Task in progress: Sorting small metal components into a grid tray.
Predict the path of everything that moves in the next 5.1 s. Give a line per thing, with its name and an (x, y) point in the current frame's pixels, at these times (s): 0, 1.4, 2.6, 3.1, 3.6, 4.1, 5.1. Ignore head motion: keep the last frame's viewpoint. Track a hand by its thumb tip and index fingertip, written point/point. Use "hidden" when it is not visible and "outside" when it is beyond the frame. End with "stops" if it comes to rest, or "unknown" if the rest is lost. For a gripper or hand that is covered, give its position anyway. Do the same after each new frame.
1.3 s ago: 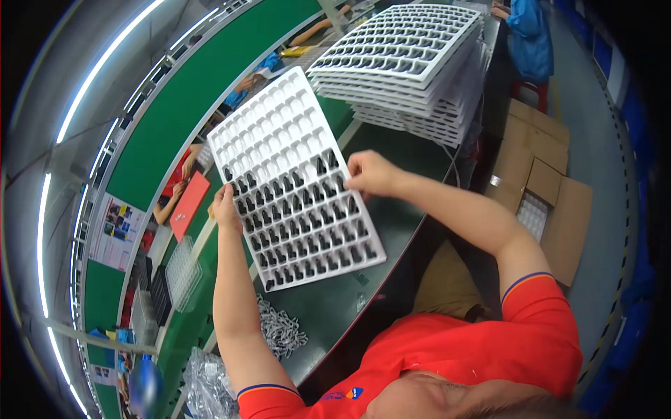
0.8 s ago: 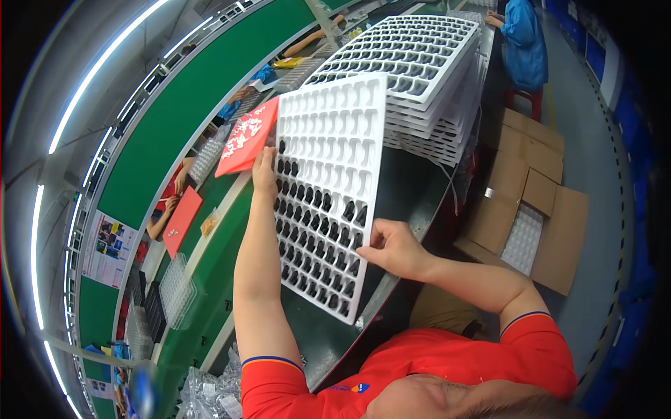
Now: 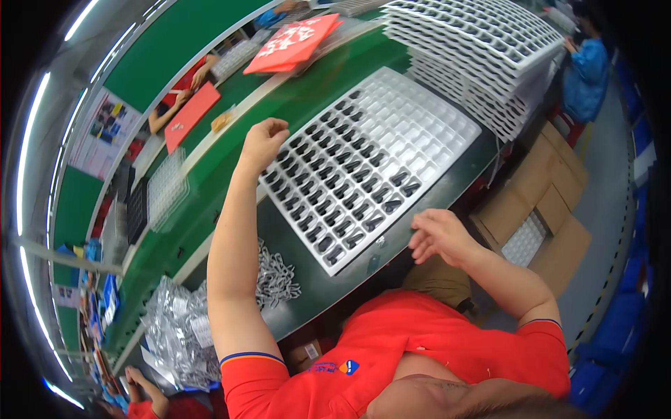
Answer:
small black plastic shell: hidden (211, 240) (244, 220) (255, 212) (245, 187) (230, 199) (188, 236)
left hand: (286, 130)/(285, 125) (229, 231)/(220, 229) (267, 226)/(262, 215) (259, 227)/(257, 218) (231, 191)/(228, 186) (268, 173)/(262, 168) (205, 230)/(204, 229)
right hand: (413, 219)/(413, 228) (254, 222)/(254, 221) (267, 218)/(268, 215) (263, 219)/(265, 214) (265, 165)/(269, 161) (267, 162)/(266, 159) (257, 225)/(249, 227)

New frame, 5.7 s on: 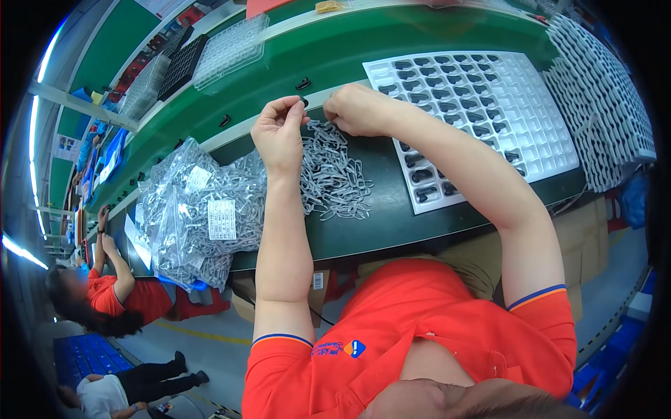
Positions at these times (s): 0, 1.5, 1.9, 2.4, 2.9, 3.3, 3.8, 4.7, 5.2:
small black plastic shell: (303, 102) (387, 109) (385, 116) (329, 81) (324, 82) stops
small black plastic shell: hidden hidden hidden hidden hidden hidden (385, 89) (360, 114) (325, 78)
small gray oval ring: hidden (354, 120) (356, 124) (309, 84) hidden hidden hidden hidden hidden
small gray oval ring: hidden hidden hidden hidden hidden (407, 57) (389, 86) (368, 110) hidden
left hand: (299, 102)/(298, 99) (356, 129)/(354, 112) (351, 127)/(355, 116) (306, 90)/(304, 79) (382, 87)/(382, 81) (382, 85)/(387, 84) (385, 99)/(380, 93) (364, 114)/(362, 102) (326, 82)/(327, 73)
right hand: (340, 120)/(335, 120) (365, 117)/(368, 115) (362, 122)/(368, 119) (347, 130)/(341, 125) (372, 98)/(367, 86) (417, 60)/(407, 52) (395, 81)/(389, 79) (375, 111)/(377, 110) (393, 72)/(399, 67)

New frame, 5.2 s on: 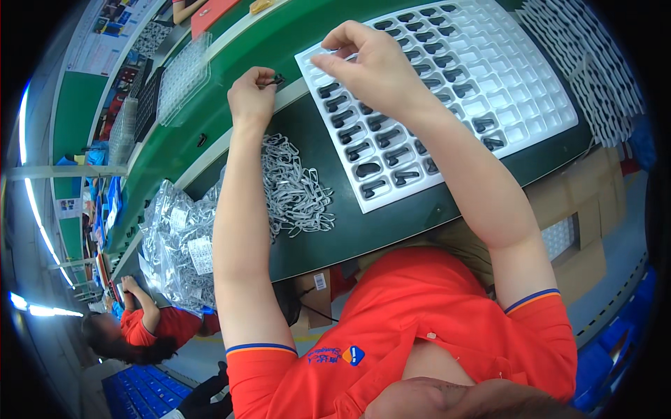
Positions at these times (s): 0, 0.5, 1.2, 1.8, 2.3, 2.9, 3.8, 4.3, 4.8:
small black plastic shell: (276, 80) (207, 145) stops
small black plastic shell: (328, 89) (333, 85) (193, 147) (191, 151) (272, 139) (286, 143) (288, 134) (295, 128) (267, 83)
small gray oval ring: hidden hidden hidden (271, 127) (291, 125) (295, 136) (294, 130) hidden hidden
left hand: (272, 87)/(270, 77) (331, 88)/(333, 75) (199, 137)/(198, 137) (200, 136)/(198, 135) (287, 132)/(288, 127) (297, 134)/(296, 129) (300, 137)/(294, 118) (295, 133)/(294, 120) (263, 89)/(260, 79)
right hand: (319, 64)/(328, 55) (333, 50)/(337, 48) (269, 135)/(262, 133) (278, 128)/(270, 127) (291, 127)/(286, 123) (300, 138)/(298, 133) (301, 124)/(304, 122) (303, 125)/(308, 120) (302, 141)/(304, 134)

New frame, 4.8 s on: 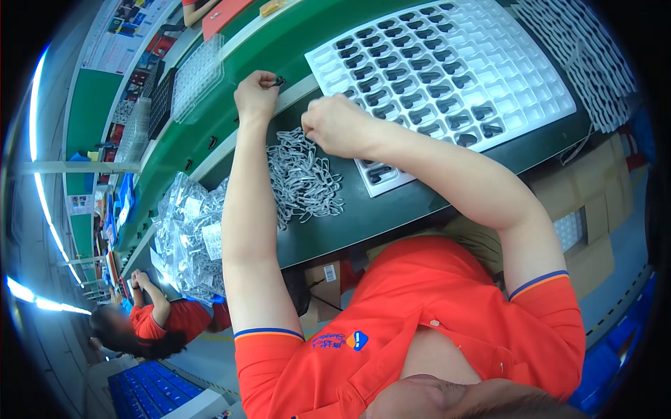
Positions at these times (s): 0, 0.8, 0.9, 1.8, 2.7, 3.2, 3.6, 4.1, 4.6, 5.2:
small black plastic shell: (278, 81) (204, 153) stops
small black plastic shell: hidden (342, 87) (330, 85) (306, 106) (291, 79) (230, 128) stops
small black plastic shell: hidden hidden hidden hidden hidden (332, 90) (251, 113) (234, 121) (269, 118) (282, 118)
left hand: (274, 87)/(271, 79) (337, 96)/(341, 87) (331, 95)/(333, 87) (315, 115)/(309, 101) (282, 83)/(280, 74) (336, 102)/(333, 89) (251, 111)/(248, 112) (240, 114)/(237, 113) (272, 112)/(272, 108) (288, 116)/(288, 111)
right hand: (311, 134)/(313, 127) (317, 149)/(311, 146) (323, 149)/(315, 146) (320, 104)/(322, 100) (324, 65)/(330, 57) (327, 69)/(328, 66) (311, 130)/(305, 128) (305, 125)/(294, 124) (312, 130)/(305, 129) (325, 116)/(314, 116)

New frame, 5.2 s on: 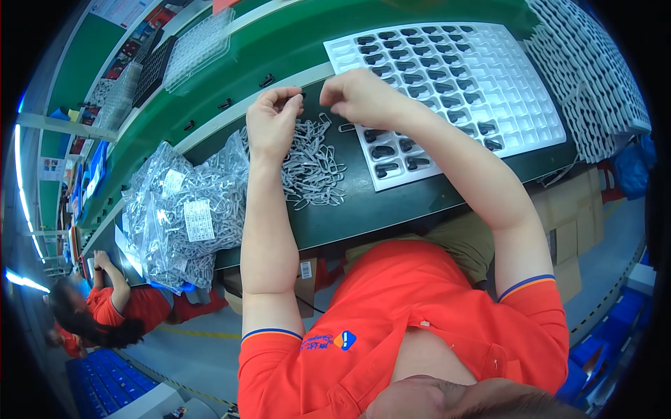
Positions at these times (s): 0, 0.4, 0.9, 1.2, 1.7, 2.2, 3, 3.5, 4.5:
small black plastic shell: (302, 95) (300, 96) (331, 99) (336, 91) (336, 94) (332, 79) (303, 73) (283, 71) (283, 71)
small black plastic shell: hidden hidden hidden hidden hidden hidden hidden (375, 116) (323, 98)
small gray oval ring: hidden hidden hidden hidden hidden hidden hidden (356, 46) (324, 99)
left hand: (300, 97)/(300, 93) (298, 95)/(296, 91) (331, 106)/(330, 99) (325, 106)/(321, 93) (328, 105)/(326, 90) (307, 89)/(311, 79) (306, 74)/(302, 66) (366, 117)/(370, 102) (328, 103)/(323, 89)
right hand: (338, 105)/(328, 103) (350, 133)/(339, 137) (332, 92)/(329, 89) (336, 91)/(339, 88) (332, 96)/(339, 95) (332, 94)/(335, 90) (345, 99)/(336, 100) (357, 56)/(368, 54) (333, 96)/(337, 94)

